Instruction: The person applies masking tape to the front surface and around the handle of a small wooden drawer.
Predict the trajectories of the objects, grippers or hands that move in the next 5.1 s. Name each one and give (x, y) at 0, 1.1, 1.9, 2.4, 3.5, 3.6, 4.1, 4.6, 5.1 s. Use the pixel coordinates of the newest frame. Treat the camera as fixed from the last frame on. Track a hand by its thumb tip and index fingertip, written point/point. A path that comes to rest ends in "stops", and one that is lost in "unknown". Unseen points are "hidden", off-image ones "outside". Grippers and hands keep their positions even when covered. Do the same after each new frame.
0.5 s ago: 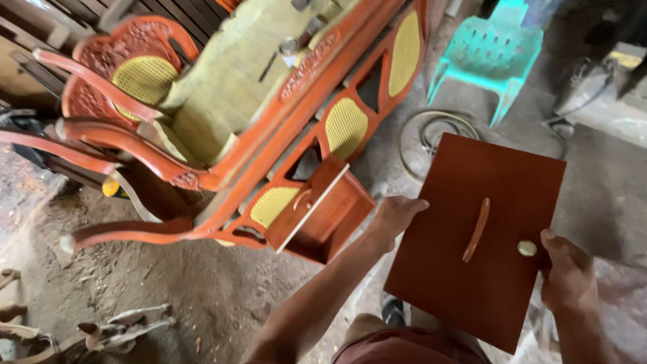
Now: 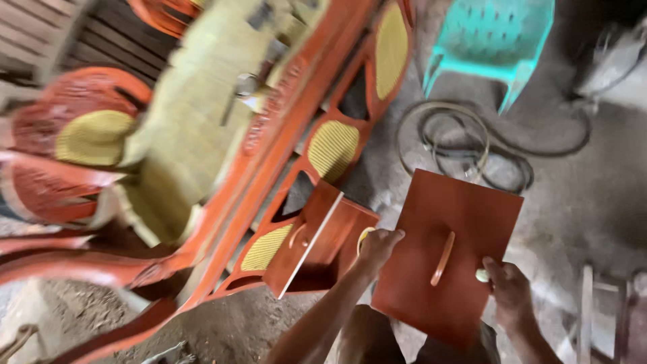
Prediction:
roll of masking tape: (364, 239) (361, 259) outside outside outside outside outside outside outside
left hand: (402, 232)/(390, 249) (361, 260)/(358, 242) outside outside outside outside outside outside outside
right hand: (487, 255)/(483, 267) (434, 277)/(453, 278) outside (91, 363)/(100, 344) outside outside outside outside outside

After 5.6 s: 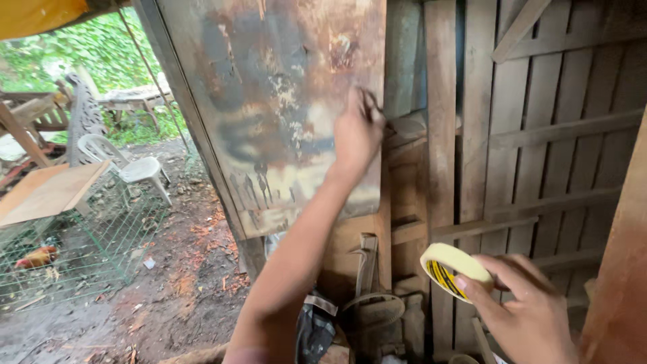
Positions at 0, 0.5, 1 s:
roll of masking tape: (456, 273) (356, 265) (295, 144)
paint-stained cabinet door: (283, 113) (194, 162) (237, 159)
left hand: (373, 111)/(368, 101) (226, 253)/(187, 245) (238, 261)/(189, 247)
right hand: (464, 276)/(477, 254) (370, 284)/(377, 260) (306, 157)/(304, 139)

